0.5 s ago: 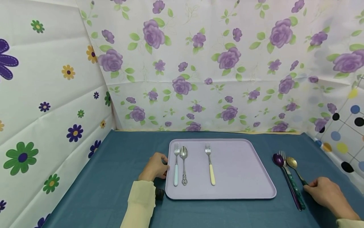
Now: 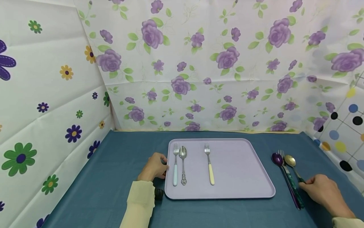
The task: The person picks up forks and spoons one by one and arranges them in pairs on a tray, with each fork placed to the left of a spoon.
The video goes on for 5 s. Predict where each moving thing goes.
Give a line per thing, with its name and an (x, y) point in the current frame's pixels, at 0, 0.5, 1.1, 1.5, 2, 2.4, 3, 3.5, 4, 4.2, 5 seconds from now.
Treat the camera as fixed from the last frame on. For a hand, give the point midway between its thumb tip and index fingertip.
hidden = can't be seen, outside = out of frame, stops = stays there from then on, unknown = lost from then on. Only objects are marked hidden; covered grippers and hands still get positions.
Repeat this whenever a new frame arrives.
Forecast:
gold spoon with dark green handle: (299, 177) (296, 176) (287, 173) (281, 172) (271, 170) (266, 169) (261, 167) (254, 167) (246, 167) (244, 167) (236, 166)
right hand: (298, 186) (292, 184) (284, 182) (277, 179) (269, 177) (263, 177) (258, 174) (252, 171) (244, 171) (241, 171) (233, 171)

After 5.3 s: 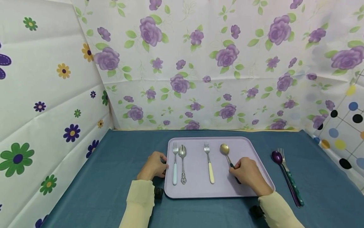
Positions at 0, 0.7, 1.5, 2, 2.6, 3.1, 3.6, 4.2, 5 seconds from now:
gold spoon with dark green handle: (231, 164) (225, 164) (219, 164) stops
right hand: (229, 169) (224, 169) (218, 170) (215, 170) (215, 169) (215, 169) (215, 169) (217, 169) (234, 171)

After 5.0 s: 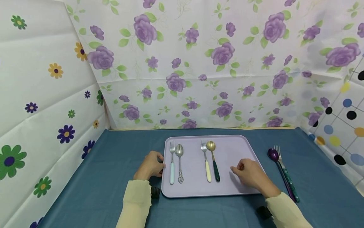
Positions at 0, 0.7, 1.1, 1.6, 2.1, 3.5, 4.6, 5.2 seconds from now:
right hand: (231, 169) (244, 168) (251, 170) (260, 172) (270, 172) (283, 178) (287, 181) (286, 180)

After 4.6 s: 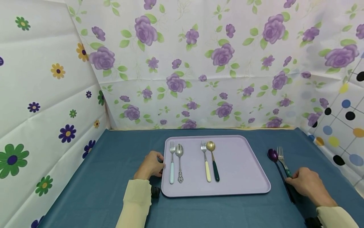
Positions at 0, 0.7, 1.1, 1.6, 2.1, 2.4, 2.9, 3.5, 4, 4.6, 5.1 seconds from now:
fork with green patterned handle: (288, 173) (289, 172) (289, 171) (288, 170) (285, 170) (284, 171) (282, 171) (280, 170) (277, 170) (274, 169) (271, 168)
right hand: (286, 181) (285, 180) (285, 179) (283, 178) (281, 179) (280, 179) (278, 179) (275, 178) (272, 176) (269, 174) (267, 174)

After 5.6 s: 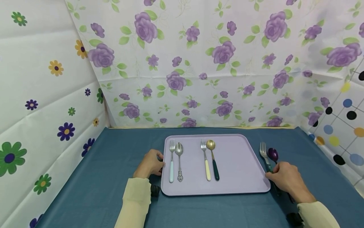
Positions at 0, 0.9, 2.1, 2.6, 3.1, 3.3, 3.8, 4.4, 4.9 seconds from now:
fork with green patterned handle: (270, 168) (265, 166) (259, 165) (256, 164) (251, 164) (249, 163) (244, 163) (240, 163) (239, 164)
right hand: (265, 174) (260, 172) (254, 171) (251, 170) (247, 168) (245, 167) (240, 168) (236, 168) (235, 168)

